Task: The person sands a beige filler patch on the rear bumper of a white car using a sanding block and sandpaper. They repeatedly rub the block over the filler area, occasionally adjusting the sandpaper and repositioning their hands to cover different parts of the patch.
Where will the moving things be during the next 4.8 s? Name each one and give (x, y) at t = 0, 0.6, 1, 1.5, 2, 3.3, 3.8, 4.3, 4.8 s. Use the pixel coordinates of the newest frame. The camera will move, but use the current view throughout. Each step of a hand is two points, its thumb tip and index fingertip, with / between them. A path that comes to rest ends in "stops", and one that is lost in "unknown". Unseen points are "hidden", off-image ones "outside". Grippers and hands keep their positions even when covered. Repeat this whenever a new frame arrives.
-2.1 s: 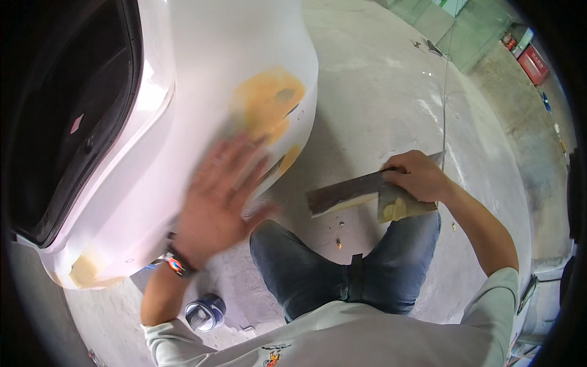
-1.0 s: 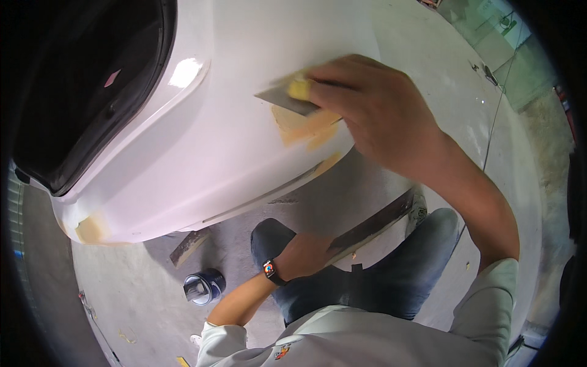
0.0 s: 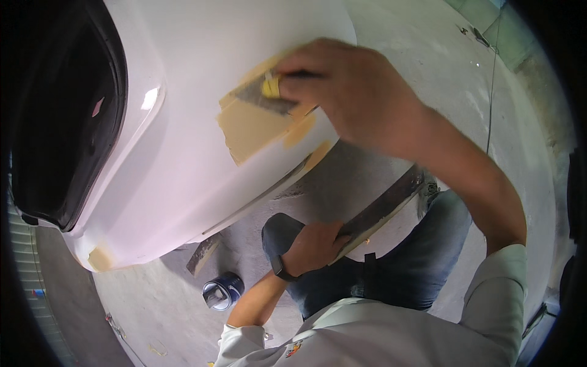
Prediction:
long dark metal spreader blade: (378, 214) (375, 213) (375, 214) (366, 230) (363, 224) (379, 203) (376, 214) (382, 205) (383, 202)
small metal putty scraper: (271, 92) (298, 100) (297, 103) (316, 145) (325, 140) (327, 70) (347, 114) (332, 76) (295, 61)
left hand: (348, 239)/(339, 232) (348, 237)/(337, 232) (349, 236)/(340, 231) (352, 232)/(350, 222) (348, 234)/(344, 219) (351, 230)/(339, 227) (353, 232)/(343, 228) (356, 230)/(345, 225) (357, 228)/(345, 224)
right hand: (313, 96)/(294, 88) (322, 122)/(308, 112) (325, 130)/(307, 119) (310, 188)/(308, 181) (324, 180)/(319, 174) (356, 83)/(330, 80) (355, 149)/(346, 141) (347, 105)/(338, 100) (328, 84)/(306, 79)

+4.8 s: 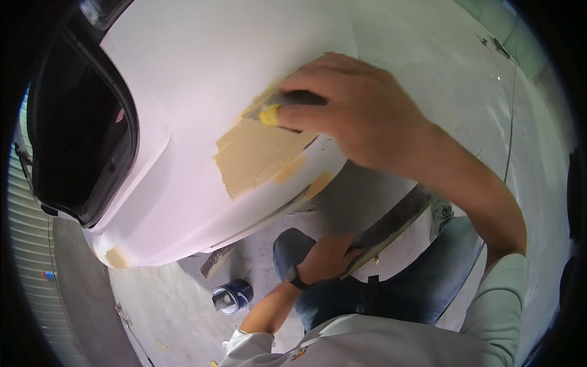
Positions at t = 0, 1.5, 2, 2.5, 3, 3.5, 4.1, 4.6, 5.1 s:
long dark metal spreader blade: (388, 227) (374, 245) (334, 154) (271, 115) (338, 195) (283, 114) (341, 175) (278, 102) (330, 167)
small metal putty scraper: (286, 99) (362, 235) (409, 177) (356, 138) (397, 214) (357, 143) (393, 206) (356, 137) (391, 203)
left hand: (360, 251)/(349, 246) (335, 269)/(332, 260) (249, 247)/(261, 193) (206, 187)/(226, 138) (267, 259)/(286, 207) (210, 182)/(233, 129) (256, 256)/(287, 202) (207, 180)/(230, 121) (256, 249)/(276, 191)
right hand: (319, 121)/(296, 117) (386, 252)/(368, 239) (412, 132)/(378, 106) (339, 86)/(311, 77) (408, 170)/(369, 146) (359, 94)/(330, 77) (411, 161)/(375, 139) (352, 86)/(325, 71) (401, 154)/(370, 132)

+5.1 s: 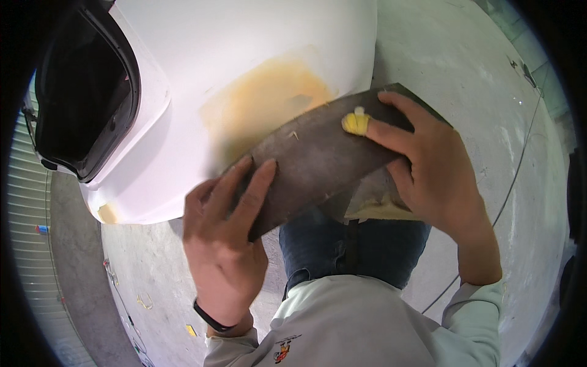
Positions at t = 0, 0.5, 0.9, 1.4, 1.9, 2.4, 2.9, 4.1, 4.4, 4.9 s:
long dark metal spreader blade: (321, 152) (282, 77) (297, 109) (330, 166) (275, 79) (309, 135) (308, 128) (325, 168) (270, 73) (280, 97)
small metal putty scraper: (378, 200) (350, 121) (364, 160) (383, 208) (346, 130) (372, 186) (371, 173) (375, 207) (347, 118) (360, 146)
left hand: (236, 221)/(263, 168) (197, 145)/(230, 87) (206, 180)/(241, 119) (257, 228)/(284, 186) (193, 148)/(226, 90) (229, 206)/(260, 151) (227, 192)/(246, 148) (255, 224)/(282, 183) (198, 133)/(224, 81) (209, 157)/(233, 108)
right hand: (399, 153)/(370, 124) (361, 74)/(338, 50) (384, 110)/(354, 81) (409, 167)/(372, 139) (358, 75)/(334, 52) (397, 135)/(363, 103) (395, 122)/(368, 93) (403, 171)/(370, 142) (351, 61)/(327, 42) (370, 86)/(345, 63)

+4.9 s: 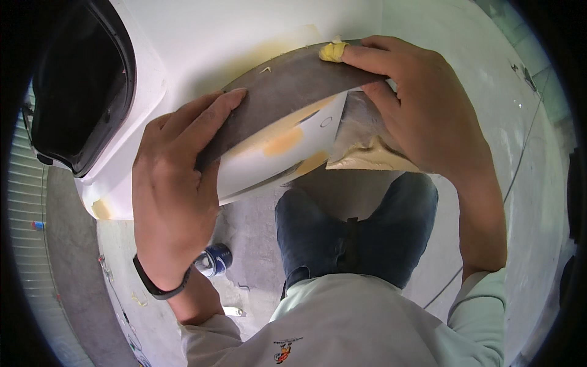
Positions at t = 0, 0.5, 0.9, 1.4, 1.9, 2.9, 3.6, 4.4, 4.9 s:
long dark metal spreader blade: (283, 88) (347, 194) (418, 202) (430, 195) (396, 202) (378, 212) (381, 206) (398, 207) (393, 220)
small metal putty scraper: (365, 142) (384, 224) (491, 228) (412, 252) (464, 112) (418, 127) (443, 218) (406, 267) (317, 170)
left hand: (206, 151)/(233, 99) (287, 240)/(314, 204) (364, 231)/(376, 210) (404, 225)/(408, 202) (374, 223)/(378, 207) (354, 236)/(360, 219) (350, 227)/(351, 196) (380, 207)/(387, 193) (378, 226)/(380, 221)
right hand: (377, 80)/(351, 55) (401, 189)/(376, 166) (504, 192)/(500, 182) (410, 281)/(407, 277) (474, 135)/(466, 118) (434, 142)/(431, 129) (453, 212)/(456, 193) (414, 266)/(419, 247) (303, 203)/(304, 195)

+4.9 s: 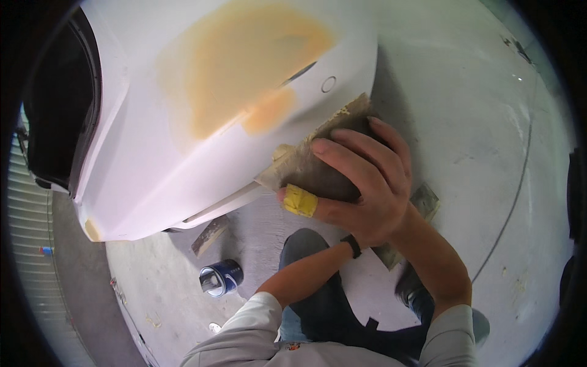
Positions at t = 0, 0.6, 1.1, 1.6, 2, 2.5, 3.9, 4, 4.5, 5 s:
long dark metal spreader blade: (415, 216) (419, 211) (416, 213) (418, 213) (418, 211) (416, 211) (390, 207) (398, 193) (328, 145) (306, 145)
small metal putty scraper: (321, 156) (280, 126) (290, 145) (307, 143) (303, 129) (291, 136) (410, 196) (402, 242) (378, 188) (356, 185)
left hand: (399, 224)/(400, 219) (394, 230)/(397, 224) (393, 231)/(396, 225) (392, 230)/(397, 224) (393, 228)/(399, 220) (391, 231)/(397, 219) (366, 226)/(367, 213) (344, 231)/(349, 215) (251, 228)/(265, 178) (241, 213)/(261, 173)
right hand: (307, 202)/(307, 190) (264, 182)/(267, 165) (265, 190)/(268, 162) (279, 180)/(279, 161) (284, 171)/(292, 162) (283, 181)/(285, 167) (419, 197)/(403, 181) (411, 214)/(389, 196) (393, 156)/(358, 130) (373, 145)/(339, 121)

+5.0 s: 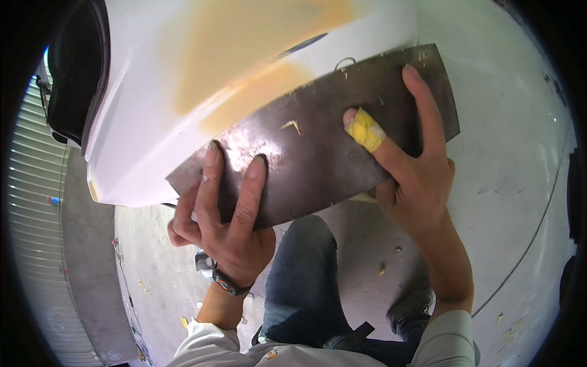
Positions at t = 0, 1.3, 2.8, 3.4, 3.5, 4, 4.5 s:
long dark metal spreader blade: (316, 142) (321, 157) (328, 162) (331, 159) (334, 164) (338, 176) (315, 123)
small metal putty scraper: (365, 197) (358, 207) hidden hidden hidden hidden (354, 192)
left hand: (236, 202)/(261, 164) (246, 211)/(270, 180) (264, 217)/(283, 186) (269, 213)/(287, 181) (269, 217)/(288, 186) (277, 225)/(295, 199) (224, 202)/(247, 158)
right hand: (394, 156)/(357, 121) (379, 169)/(353, 145) (366, 167)/(352, 156) (378, 165)/(356, 148) (381, 169)/(358, 150) (384, 177)/(365, 153) (401, 126)/(366, 107)

